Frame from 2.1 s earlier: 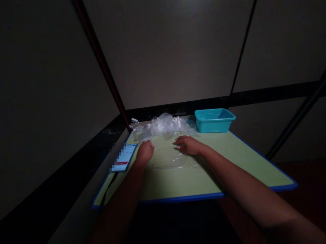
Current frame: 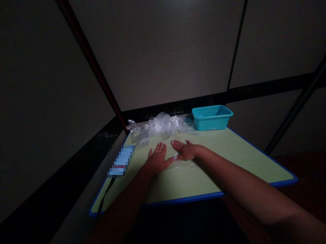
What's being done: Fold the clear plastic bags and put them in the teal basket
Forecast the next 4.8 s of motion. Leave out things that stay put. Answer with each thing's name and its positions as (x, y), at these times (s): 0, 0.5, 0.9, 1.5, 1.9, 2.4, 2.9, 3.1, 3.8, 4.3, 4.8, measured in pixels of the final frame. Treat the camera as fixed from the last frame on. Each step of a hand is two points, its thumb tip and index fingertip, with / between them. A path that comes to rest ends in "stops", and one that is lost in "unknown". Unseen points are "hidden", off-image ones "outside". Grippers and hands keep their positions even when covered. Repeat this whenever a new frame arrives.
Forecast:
left hand: (174, 157)/(166, 145) (171, 154)/(168, 146) (169, 153)/(166, 146) (168, 154)/(163, 143) (171, 163)/(162, 146) (168, 161)/(161, 145) (169, 166)/(160, 145) (169, 169)/(160, 145) (171, 166)/(163, 146) (169, 168)/(162, 146) (169, 170)/(161, 146)

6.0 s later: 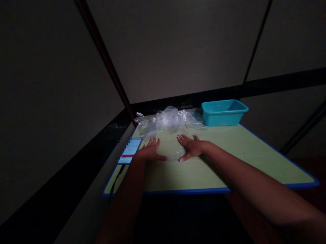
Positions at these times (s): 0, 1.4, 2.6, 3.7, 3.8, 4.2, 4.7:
clear plastic bag: (172, 148) (177, 147) stops
left hand: (167, 160)/(160, 139) (172, 153)/(165, 135) (164, 137)/(161, 131) (162, 142)/(161, 139) (162, 142)/(161, 140) (163, 143)/(161, 140) (167, 147)/(164, 139)

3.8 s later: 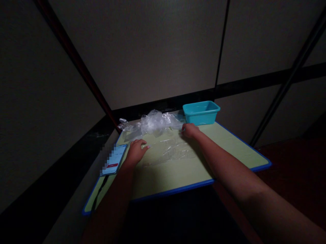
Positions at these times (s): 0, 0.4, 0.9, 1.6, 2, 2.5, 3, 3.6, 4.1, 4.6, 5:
left hand: (148, 146)/(147, 144) (149, 147)/(147, 144) (154, 151)/(150, 143) (156, 155)/(153, 143) (156, 156)/(153, 145) (156, 156)/(153, 144) (156, 156)/(153, 145) (150, 145)/(148, 139) (151, 151)/(148, 144) (153, 152)/(144, 143) (153, 151)/(147, 142)
right hand: (181, 134)/(182, 130) (180, 135)/(181, 133) (180, 136)/(181, 134) (179, 136)/(178, 133) (182, 135)/(179, 136) (182, 135)/(180, 136) (184, 136)/(181, 136) (178, 132)/(178, 129) (164, 150)/(161, 139) stops

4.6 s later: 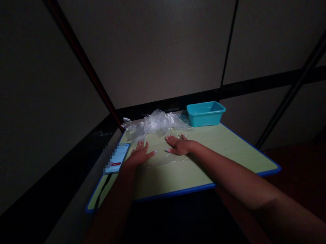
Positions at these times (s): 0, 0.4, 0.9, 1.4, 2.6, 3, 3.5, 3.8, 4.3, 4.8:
left hand: (155, 152)/(147, 143) (156, 151)/(150, 142) (154, 145)/(152, 139) (152, 177)/(155, 163) (150, 177)/(154, 169) (148, 172)/(153, 165) (147, 170)/(152, 164) (147, 167)/(152, 162) (144, 167)/(150, 164) (150, 172)/(151, 163)
right hand: (167, 151)/(165, 139) (166, 152)/(164, 140) (169, 146)/(165, 138) (167, 146)/(163, 137) (167, 150)/(164, 140) (171, 167)/(169, 157) (173, 163)/(172, 160) (172, 166)/(171, 158) (174, 159)/(172, 160) (176, 156)/(172, 158)

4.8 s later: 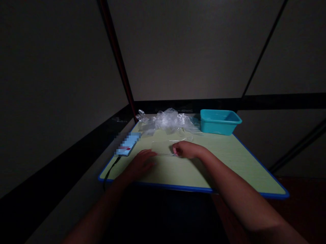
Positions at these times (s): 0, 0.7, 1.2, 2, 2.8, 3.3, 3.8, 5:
clear plastic bag: (171, 148) (170, 151) (168, 153) stops
left hand: (154, 163)/(156, 155) (153, 161)/(155, 160) (152, 163)/(153, 165) (151, 159)/(150, 150) (150, 157)/(150, 150) (163, 141)/(164, 141) (156, 146)/(155, 147) (149, 152)/(148, 153)
right hand: (180, 155)/(175, 156) (181, 156)/(177, 158) (179, 159)/(176, 159) (177, 153)/(175, 155) (176, 148)/(174, 150) (174, 147)/(173, 148) (176, 146)/(174, 148) (174, 149)/(173, 151)

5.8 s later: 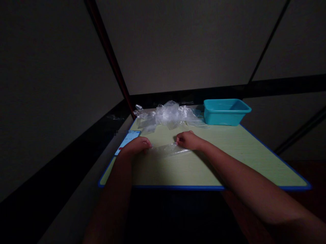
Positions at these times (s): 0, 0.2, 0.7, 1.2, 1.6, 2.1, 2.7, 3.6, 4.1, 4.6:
left hand: (151, 147)/(150, 148) (152, 146)/(150, 147) (158, 143)/(156, 144) (162, 145)/(159, 147) (155, 147)/(151, 149) (154, 146)/(147, 149) (154, 146)/(149, 149) (153, 146)/(149, 148) (153, 145)/(149, 146) (173, 161)/(170, 148)

